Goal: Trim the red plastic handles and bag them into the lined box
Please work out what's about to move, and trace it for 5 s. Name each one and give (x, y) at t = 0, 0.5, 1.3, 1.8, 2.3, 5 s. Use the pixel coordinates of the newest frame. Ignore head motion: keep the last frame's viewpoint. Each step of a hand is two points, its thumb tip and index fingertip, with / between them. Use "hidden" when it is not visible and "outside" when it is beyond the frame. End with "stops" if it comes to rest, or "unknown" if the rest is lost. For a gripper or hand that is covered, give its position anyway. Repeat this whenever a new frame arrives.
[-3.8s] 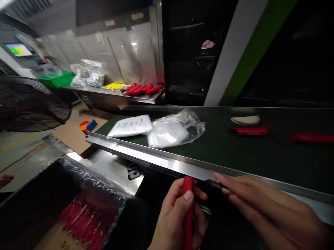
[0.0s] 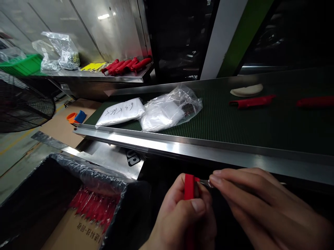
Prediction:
red plastic handle: (189, 210) (191, 213) (194, 214) (194, 215) (193, 218) (231, 120)
red plastic handle: (253, 102) (253, 102) (253, 102) (253, 102) (253, 102) (215, 204)
trimming knife with cream handle: (214, 184) (211, 186) (220, 187) (236, 186) (254, 184) (281, 222)
left hand: (203, 202)/(203, 201) (196, 197)/(207, 203) (204, 197)/(224, 228) (203, 192)/(227, 237) (199, 202)/(208, 215) (207, 172)/(214, 172)
right hand: (238, 195)/(214, 183) (235, 199)/(212, 188) (240, 201)/(220, 191) unknown

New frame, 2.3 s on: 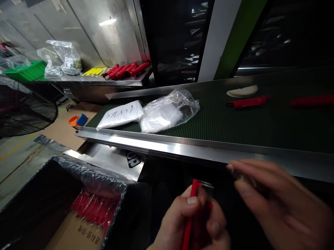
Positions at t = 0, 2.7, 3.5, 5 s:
red plastic handle: (190, 215) (228, 121) stops
red plastic handle: (248, 103) (212, 201) (185, 212) (175, 207)
trimming knife with cream handle: (245, 181) (272, 217) (206, 184) hidden
left hand: (194, 198)/(202, 211) (203, 171)/(210, 171) (181, 187)/(193, 191) (194, 187)/(189, 182)
right hand: (242, 183)/(236, 165) (241, 207)/(236, 185) (226, 200)/(202, 182) unknown

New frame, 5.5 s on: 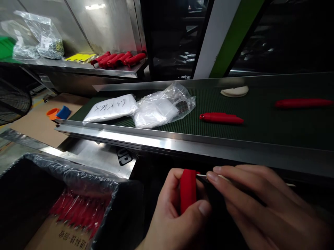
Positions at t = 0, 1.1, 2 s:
red plastic handle: (188, 205) (205, 213) (207, 220)
trimming knife with cream handle: (223, 178) (231, 181) (243, 189)
left hand: (213, 201)/(199, 191) (211, 203)/(230, 206) (203, 196)/(241, 219)
right hand: (231, 195)/(209, 180) (251, 195)/(234, 181) (251, 214)/(234, 196)

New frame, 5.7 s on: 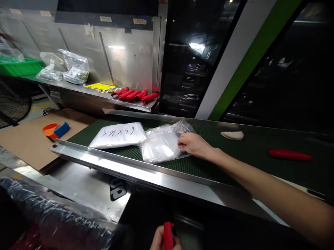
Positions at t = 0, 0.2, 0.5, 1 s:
red plastic handle: hidden (166, 233) (173, 239) outside
small clear plastic sleeve: hidden (184, 154) (192, 207) (205, 245)
right hand: (176, 147)/(178, 145) (182, 154)/(183, 157) (196, 220)/(189, 225) outside

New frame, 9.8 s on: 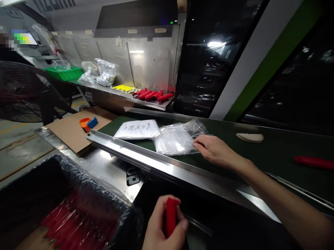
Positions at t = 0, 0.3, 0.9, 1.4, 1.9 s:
red plastic handle: (171, 221) (169, 210) (189, 232) (206, 233) (190, 242)
small clear plastic sleeve: (192, 145) (180, 194) outside (201, 240) (187, 236)
left hand: (187, 211)/(176, 198) (181, 199)/(171, 193) (185, 241)/(180, 204) (183, 215)/(178, 218) (178, 217)/(175, 221)
right hand: (192, 146)/(194, 149) (186, 203)/(186, 218) (197, 241)/(192, 240) outside outside

